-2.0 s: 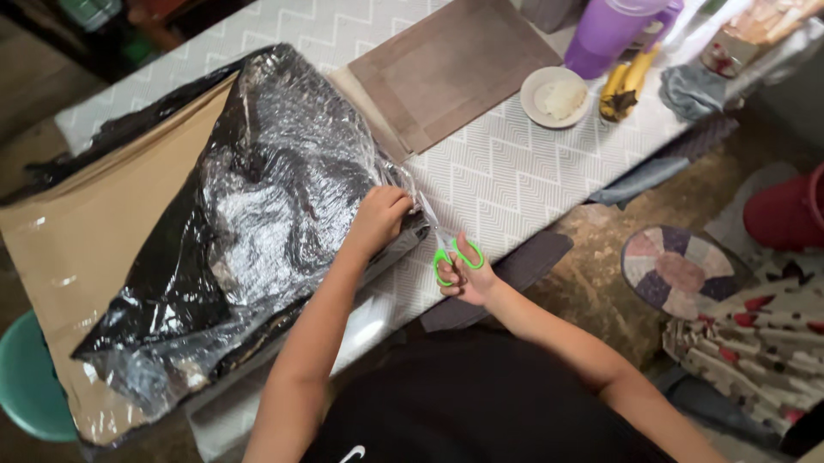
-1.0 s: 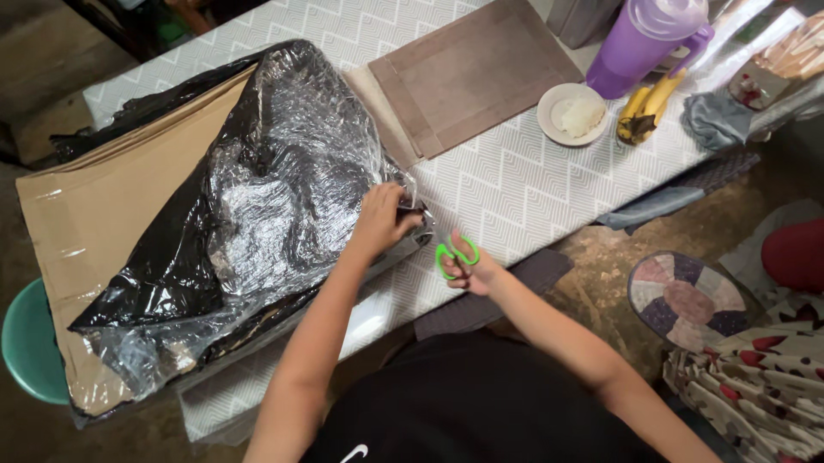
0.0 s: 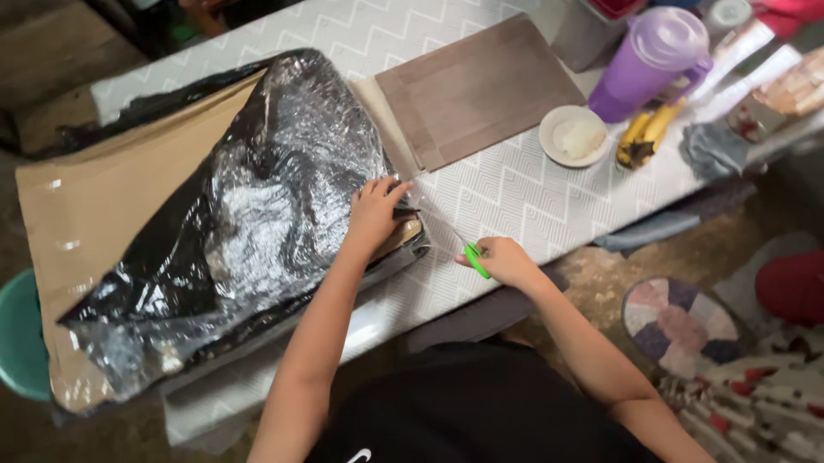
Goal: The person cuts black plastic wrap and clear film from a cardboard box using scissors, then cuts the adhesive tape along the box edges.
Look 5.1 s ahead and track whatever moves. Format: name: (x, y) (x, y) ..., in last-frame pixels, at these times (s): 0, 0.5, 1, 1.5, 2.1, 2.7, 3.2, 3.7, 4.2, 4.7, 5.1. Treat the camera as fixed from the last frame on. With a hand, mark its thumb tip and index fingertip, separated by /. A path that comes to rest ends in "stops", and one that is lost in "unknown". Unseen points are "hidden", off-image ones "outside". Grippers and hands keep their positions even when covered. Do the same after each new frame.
green-handled scissors: (465, 246) (481, 237) (458, 235) (436, 230) (469, 239) (460, 227) (441, 231) (421, 221) (418, 206) (416, 188) (404, 186)
sheet of black plastic and clear film: (268, 216) (283, 200) (287, 203) (284, 201) (282, 204) (284, 202) (283, 196) (281, 194) (281, 197) (275, 197) (266, 203)
left hand: (409, 219)/(408, 188) (404, 214)/(401, 188) (398, 210)/(403, 201) (396, 215)/(403, 202) (396, 202)/(395, 192) (404, 209)/(397, 203) (395, 207)/(397, 196) (393, 206)/(393, 198) (381, 203)/(382, 197) (405, 185)/(388, 160) (375, 170)/(370, 174)
right hand: (458, 260)/(482, 264) (480, 254)/(493, 249) (466, 251)/(485, 236) (431, 248)/(460, 243) (472, 237)/(472, 265) (468, 221)/(463, 255) (459, 217)/(444, 255) (442, 207)/(419, 241) (436, 191)/(422, 226) (426, 174)/(422, 210) (403, 178)/(410, 205)

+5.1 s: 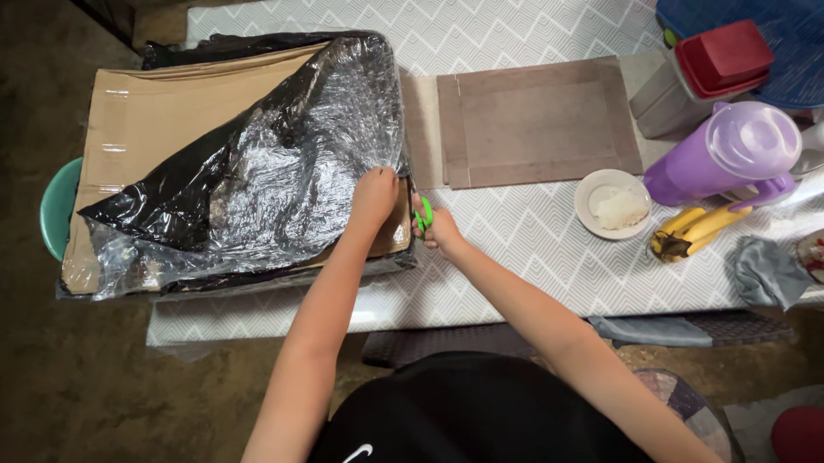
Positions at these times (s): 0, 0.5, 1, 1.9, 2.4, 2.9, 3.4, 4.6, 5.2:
green-handled scissors: (417, 203) (418, 179) (424, 186) (432, 231) (399, 313) (407, 306) (381, 316) (397, 273) (402, 278)
large cardboard box: (242, 167) (242, 167) (242, 167) (245, 183) (257, 188) (257, 195) (251, 185) stops
sheet of black plastic and clear film: (279, 177) (283, 173) (274, 177) (271, 201) (260, 237) (245, 239) (236, 217) (234, 220) (236, 213)
black plastic wrapping: (245, 282) (245, 282) (245, 282) (247, 301) (194, 305) (184, 304) (167, 289) (184, 297) (184, 297)
left hand: (396, 177)/(390, 179) (392, 177)/(387, 176) (412, 192)/(393, 178) (420, 260)/(405, 230) (336, 353)/(337, 319) (360, 300)/(351, 285) (363, 258)/(360, 251) (358, 254)/(348, 253) (396, 241)/(394, 228)
right hand: (418, 196)/(418, 223) (408, 172)/(414, 194) (417, 181)/(420, 204) (419, 240)/(419, 237) (397, 331)/(397, 327) (407, 309)/(397, 324) (398, 313)/(372, 339) (411, 269)/(387, 285) (415, 273)/(392, 292)

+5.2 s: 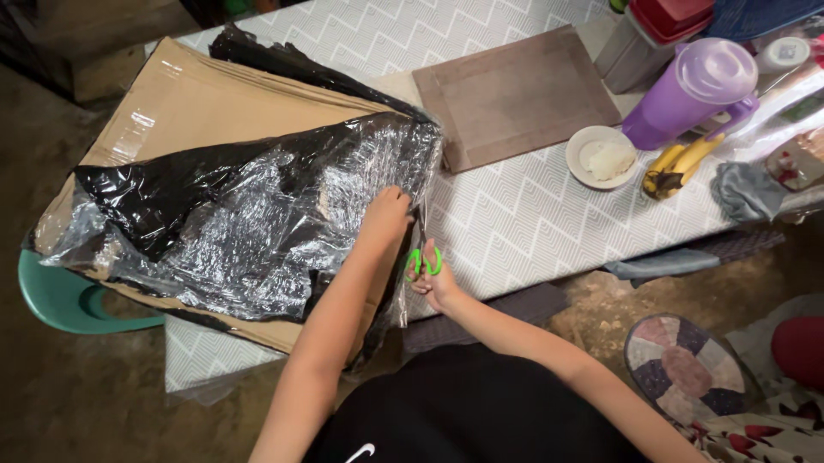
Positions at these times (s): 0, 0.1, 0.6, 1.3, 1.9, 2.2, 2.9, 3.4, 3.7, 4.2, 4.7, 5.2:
green-handled scissors: (422, 248) (425, 244) (436, 206) (444, 204) (444, 202) (450, 202) (451, 179) (455, 178) (453, 182) (461, 181) (477, 179) (460, 167)
sheet of black plastic and clear film: (251, 212) (256, 208) (267, 208) (271, 205) (280, 209) (285, 211) (285, 211) (279, 213) stops
left hand: (409, 216)/(405, 204) (409, 205)/(405, 205) (417, 197)/(406, 192) (420, 195)/(413, 165) (420, 176)/(417, 171) (424, 181)/(422, 173) (419, 177)/(418, 174) (411, 180)/(411, 176) (411, 181)/(410, 176) (404, 183)/(405, 178) (406, 180)/(406, 181) (403, 188)/(407, 186)
right hand: (435, 240)/(415, 265) (436, 238)/(415, 263) (453, 198)/(427, 222) (448, 199)/(437, 224) (445, 200)/(437, 224) (455, 199)/(444, 222) (462, 173)/(447, 196) (466, 173)/(448, 197) (459, 181)/(448, 202) (461, 181)/(462, 202) (483, 171)/(482, 199) (465, 160)/(461, 189)

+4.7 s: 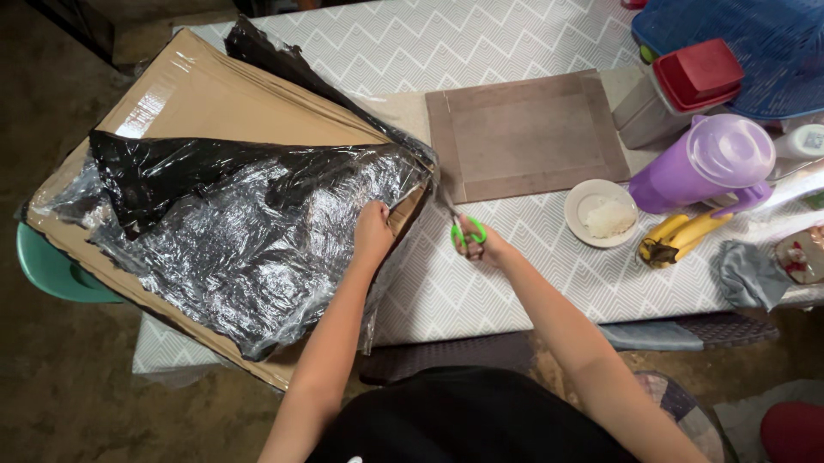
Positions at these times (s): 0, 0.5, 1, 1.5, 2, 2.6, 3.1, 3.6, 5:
green-handled scissors: (458, 220) (442, 205) (446, 229) (392, 188) (383, 208) (467, 252) (588, 272) (599, 283) (518, 262)
sheet of black plastic and clear film: (247, 231) (247, 234) (252, 243) (238, 234) (259, 223) (347, 225) (458, 259) (529, 236) (515, 269)
left hand: (384, 212)/(384, 212) (381, 219)/(384, 218) (390, 238)/(390, 226) (317, 284)/(292, 254) (318, 258)/(313, 252) (372, 270)/(364, 228) (426, 272)/(416, 199) (493, 242)/(498, 230) (508, 316)/(515, 278)
right hand: (465, 213)/(461, 240) (449, 199)/(442, 227) (444, 233)/(438, 245) (395, 205)/(412, 182) (373, 228)/(377, 204) (446, 256)/(452, 225) (559, 272)/(551, 250) (579, 278)/(587, 251) (533, 276)/(539, 251)

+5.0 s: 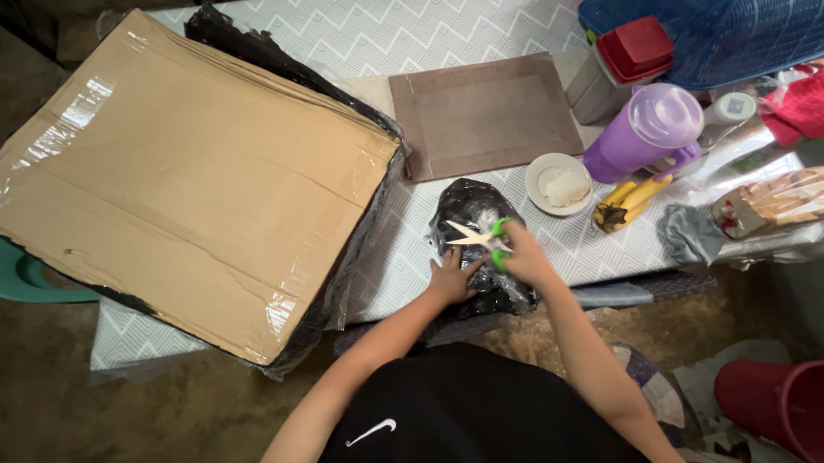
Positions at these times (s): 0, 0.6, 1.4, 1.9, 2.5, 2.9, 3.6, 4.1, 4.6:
green-handled scissors: (484, 239) (428, 234) (292, 293) (308, 301) (282, 309) hidden hidden hidden (291, 338)
sheet of black plastic and clear film: (482, 247) (458, 244) stops
black plastic wrapping: (129, 302) (129, 302) (197, 281) (156, 290) (165, 283) (157, 289) (163, 285) (166, 290) (166, 297)
left hand: (476, 295)/(482, 258) (386, 283)/(386, 276) (253, 313)/(241, 313) (248, 346)/(245, 332) (270, 339)/(266, 329) (265, 338)/(260, 336) (260, 344)/(256, 341) (260, 359)/(253, 349) (269, 341)/(271, 333)
right hand: (498, 252)/(503, 228) (436, 251)/(444, 223) (296, 322)/(301, 284) (315, 327)/(320, 284) (304, 316)/(279, 296) (267, 314)/(255, 307) (273, 341)/(274, 320) (281, 336)/(289, 325) (297, 335)/(297, 326)

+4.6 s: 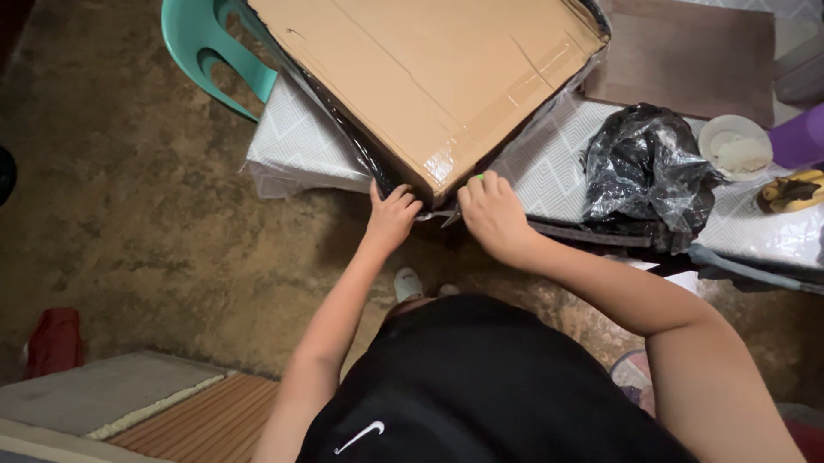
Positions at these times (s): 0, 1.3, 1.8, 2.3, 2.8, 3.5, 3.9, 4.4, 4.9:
green-handled scissors: (463, 206) (464, 200) (459, 214) (444, 213) (450, 238) (458, 270) (448, 242) (443, 244) (440, 247)
left hand: (411, 212)/(417, 205) (424, 231)/(417, 204) (425, 206)/(428, 207) (433, 212)/(426, 218) (428, 215)/(426, 219) (430, 217)/(424, 223) (430, 217)/(425, 222) (418, 223)/(414, 227) (409, 229)/(405, 232)
right hand: (471, 206)/(474, 198) (455, 220)/(457, 214) (450, 232)/(452, 226) (433, 234)/(438, 228) (426, 222)/(432, 212) (457, 264)/(466, 303) (448, 221)/(451, 269) (439, 237)/(445, 268) (441, 231)/(437, 268)

